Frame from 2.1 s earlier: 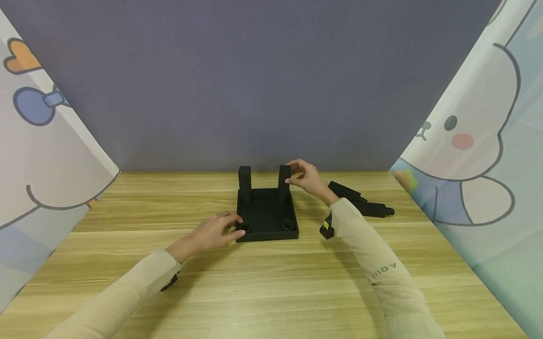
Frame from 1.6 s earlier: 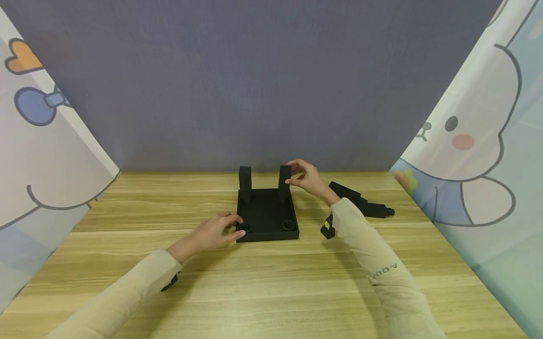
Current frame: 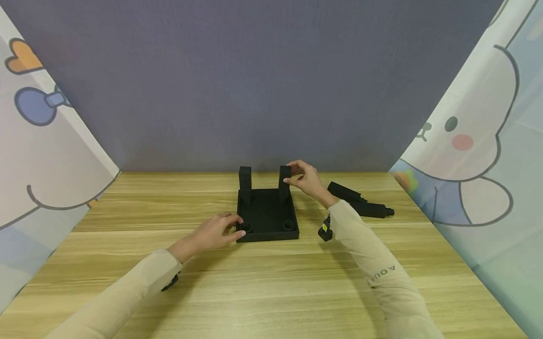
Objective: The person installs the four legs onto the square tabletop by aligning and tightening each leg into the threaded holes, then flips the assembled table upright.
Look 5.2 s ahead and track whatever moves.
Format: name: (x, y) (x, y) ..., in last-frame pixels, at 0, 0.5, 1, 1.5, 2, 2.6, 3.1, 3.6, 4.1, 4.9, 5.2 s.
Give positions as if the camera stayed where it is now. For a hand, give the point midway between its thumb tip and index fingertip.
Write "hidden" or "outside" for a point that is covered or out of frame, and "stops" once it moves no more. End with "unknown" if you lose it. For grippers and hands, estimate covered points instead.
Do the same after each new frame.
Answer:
black square table leg: (372, 210) (372, 210) (372, 210) (372, 210) (372, 210) (372, 210) (372, 210) (372, 210) (363, 208) stops
right hand: (285, 174) (285, 174) (292, 175) (305, 182) (316, 190) (330, 198) (342, 200) (349, 202) (353, 205) (355, 209) (356, 210)

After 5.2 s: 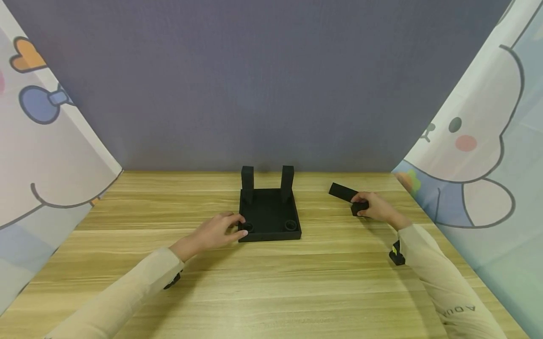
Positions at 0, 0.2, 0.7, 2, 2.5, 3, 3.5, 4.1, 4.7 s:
black square table leg: (365, 208) (365, 208) (365, 208) (377, 205) (370, 200) (360, 195) (344, 196) (323, 192) (304, 189)
left hand: (244, 233) (244, 233) (243, 233) (242, 232) (241, 229) (241, 215) (239, 198) (239, 183) (241, 173)
right hand: (359, 211) (359, 211) (359, 212) (367, 196) (369, 186) (362, 181) (346, 184) (327, 183) (307, 180)

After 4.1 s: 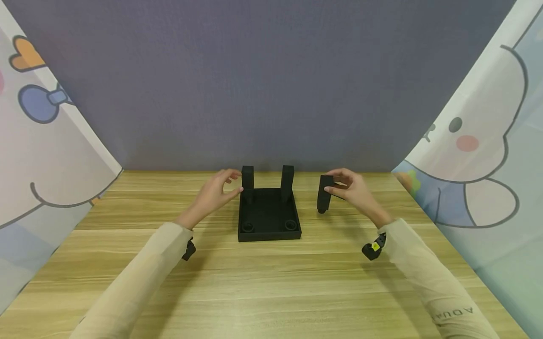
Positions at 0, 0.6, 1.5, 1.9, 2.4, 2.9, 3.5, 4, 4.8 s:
black square table leg: (324, 194) (305, 192) (274, 201) (265, 203) (254, 204) (250, 209) stops
left hand: (239, 182) (241, 172) (249, 172) stops
right hand: (327, 183) (307, 180) (272, 191) (263, 192) (252, 194) (248, 199) (246, 203) stops

